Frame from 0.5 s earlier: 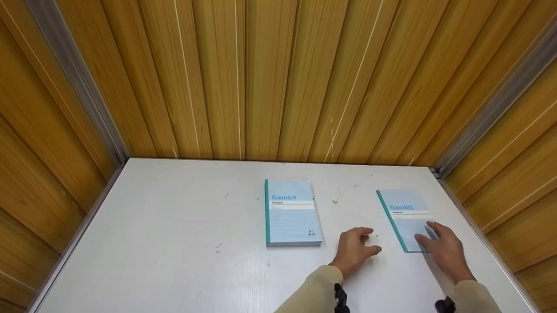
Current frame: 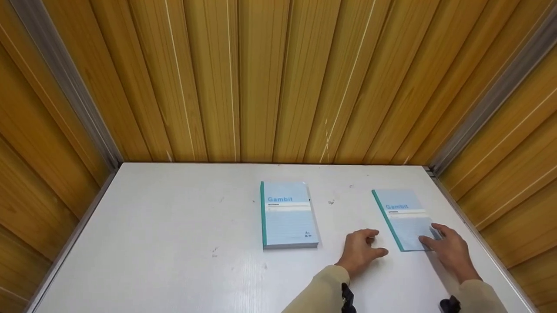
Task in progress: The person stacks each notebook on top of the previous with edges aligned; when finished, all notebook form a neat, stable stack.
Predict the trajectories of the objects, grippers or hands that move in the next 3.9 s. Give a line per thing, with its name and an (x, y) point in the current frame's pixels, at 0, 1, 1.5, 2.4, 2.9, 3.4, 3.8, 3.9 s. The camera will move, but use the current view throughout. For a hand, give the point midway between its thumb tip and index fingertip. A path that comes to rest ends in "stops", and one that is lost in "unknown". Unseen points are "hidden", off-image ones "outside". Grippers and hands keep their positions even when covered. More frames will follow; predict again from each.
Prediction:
light blue notebook with teal spine: (406, 217) (403, 219) (402, 219) (393, 224) (388, 221) (381, 215) (370, 211) (367, 210)
left hand: (389, 246) (393, 246) (391, 245) (383, 239) (376, 232) (370, 233) (359, 234) (356, 233)
right hand: (432, 234) (432, 240) (430, 241) (422, 241) (418, 241) (414, 233) (403, 228) (400, 227)

